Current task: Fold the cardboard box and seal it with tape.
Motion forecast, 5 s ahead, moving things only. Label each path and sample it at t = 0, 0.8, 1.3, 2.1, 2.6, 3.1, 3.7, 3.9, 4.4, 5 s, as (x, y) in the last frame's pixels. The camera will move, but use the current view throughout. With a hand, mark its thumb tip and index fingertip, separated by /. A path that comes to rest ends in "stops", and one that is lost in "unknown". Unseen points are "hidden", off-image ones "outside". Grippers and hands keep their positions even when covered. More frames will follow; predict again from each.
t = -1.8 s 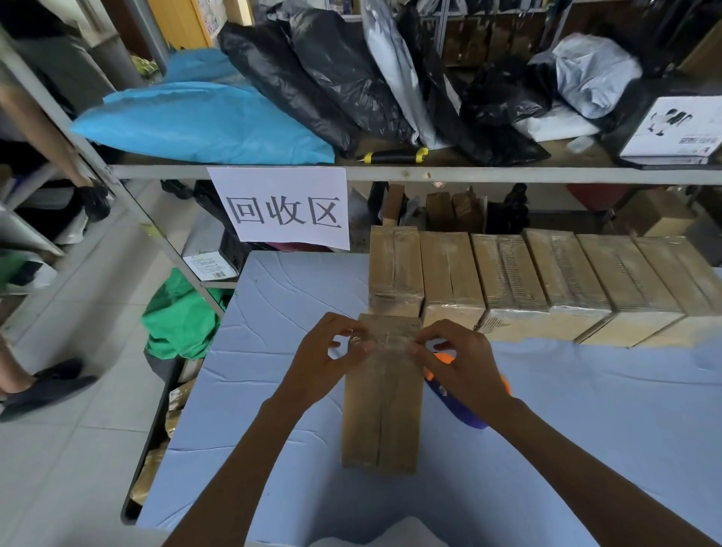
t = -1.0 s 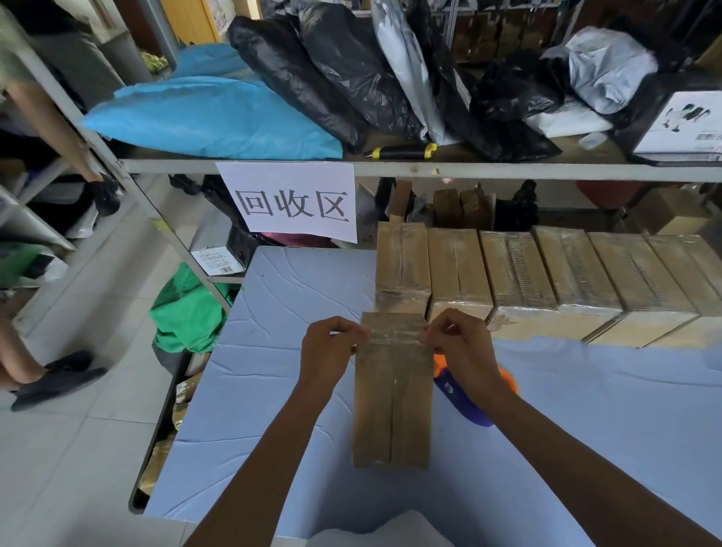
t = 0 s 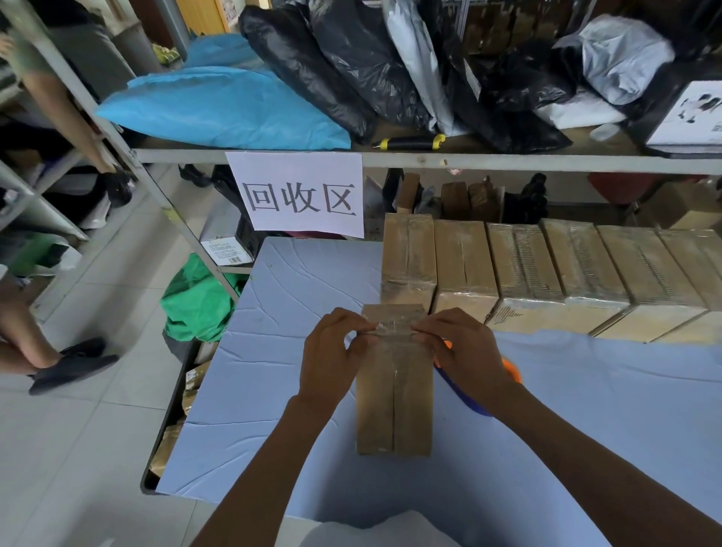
brown cardboard box: (395, 380) (385, 385) (387, 380) (386, 389) (376, 377) (375, 391) (364, 397) (358, 403) (358, 411) (358, 411)
orange and blue tape dispenser: (483, 383) (483, 383) (483, 383) (483, 383) (483, 383) (483, 383) (477, 363) (474, 361) (459, 326) (453, 331)
left hand: (370, 332)/(374, 325) (371, 351)/(365, 318) (373, 351)/(361, 311) (330, 306)/(329, 300) (377, 359)/(370, 325) (403, 396)/(366, 344) (393, 411)/(360, 352) (385, 425)/(356, 357) (395, 351)/(411, 327) (399, 338)/(399, 334)
right hand: (423, 334)/(419, 328) (407, 333)/(410, 321) (417, 324)/(419, 316) (389, 342)/(408, 340) (411, 351)/(423, 366) (418, 385)/(412, 396) (452, 397)/(482, 379) (466, 388)/(482, 375) (455, 368)/(456, 349) (451, 371)/(457, 348)

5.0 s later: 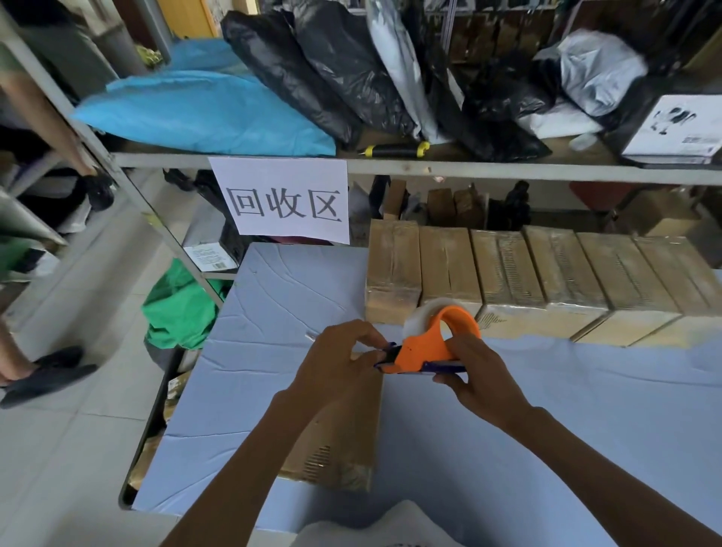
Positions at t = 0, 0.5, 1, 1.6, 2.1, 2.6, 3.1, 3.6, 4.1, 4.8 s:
orange and blue tape dispenser: (431, 342) (422, 336) (421, 336) (417, 342) (413, 353) (415, 350) (416, 350) (450, 351) (444, 343) (438, 341)
left hand: (382, 345)/(383, 342) (377, 331)/(385, 315) (370, 312)/(358, 285) (383, 328)/(385, 322) (378, 334)/(372, 338) (368, 345)/(373, 348) (360, 346)/(368, 350) (349, 353)/(359, 359) (364, 340)/(358, 347) (371, 345)/(357, 337)
right hand: (435, 378)/(441, 355) (430, 374)/(436, 341) (427, 372)/(436, 338) (432, 371)/(430, 319) (432, 381)/(425, 336) (421, 390)/(422, 335) (414, 390)/(422, 341) (448, 397)/(454, 349) (446, 388)/(448, 340) (444, 391)/(447, 345)

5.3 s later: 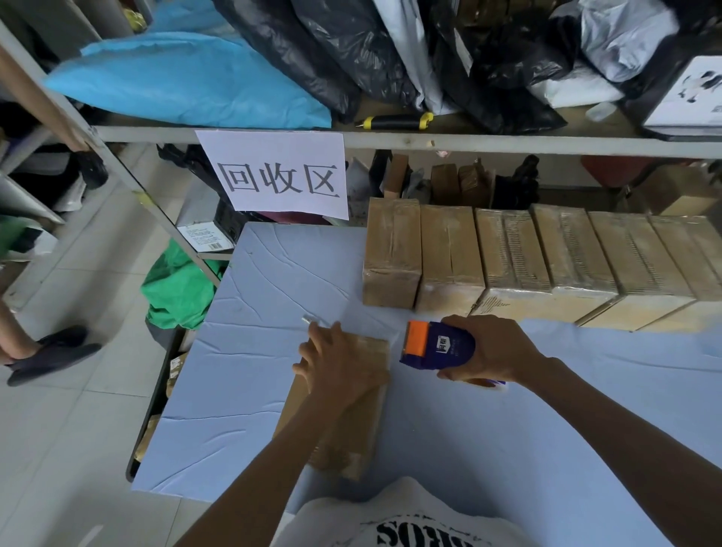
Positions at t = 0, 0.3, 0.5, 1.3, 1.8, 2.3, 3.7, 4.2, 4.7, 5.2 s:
brown cardboard box: (340, 404) (361, 409) (345, 402) (317, 390) (321, 392) (325, 392) (357, 377) (372, 359) stops
orange and blue tape dispenser: (442, 347) (437, 341) (402, 334) (431, 358) (420, 360) (438, 342) (450, 378) stops
left hand: (389, 364)/(335, 326) (387, 357)/(350, 333) (346, 342)/(333, 324) (367, 371)/(313, 311) (373, 375)/(321, 315) (372, 362)/(309, 321) (349, 323)/(319, 299) (366, 337)/(350, 305) (341, 306)/(339, 307) (339, 303)/(329, 286)
right hand: (438, 376)/(440, 326) (421, 362)/(426, 317) (380, 347)/(396, 311) (416, 376)/(426, 329) (396, 373)/(418, 329) (442, 364)/(438, 316) (385, 319)/(394, 306) (405, 319)/(406, 311) (403, 317)/(409, 318) (408, 321)/(408, 318)

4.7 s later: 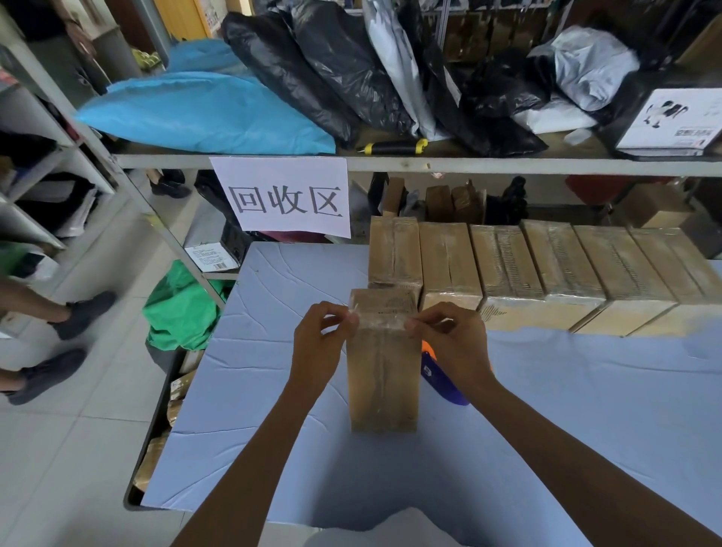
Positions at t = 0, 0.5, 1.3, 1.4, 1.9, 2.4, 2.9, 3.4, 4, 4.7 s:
brown cardboard box: (384, 361) (384, 360) (387, 358) (386, 356) (386, 354) (389, 352) (389, 351) (386, 352) (321, 308) (337, 248)
left hand: (351, 313)/(349, 315) (349, 310)/(339, 295) (372, 324)/(376, 316) (369, 319)/(377, 316) (374, 315)/(375, 318) (389, 311)/(377, 315) (384, 310)/(378, 310) (381, 344)/(357, 314) (312, 330)/(283, 294) (327, 266)/(316, 243)
right hand: (409, 321)/(414, 321) (413, 325)/(413, 322) (400, 325)/(391, 314) (401, 323)/(392, 310) (400, 319)/(401, 310) (402, 318)/(403, 308) (404, 316)/(402, 306) (411, 363)/(412, 335) (341, 299)/(353, 289) (338, 266)/(357, 226)

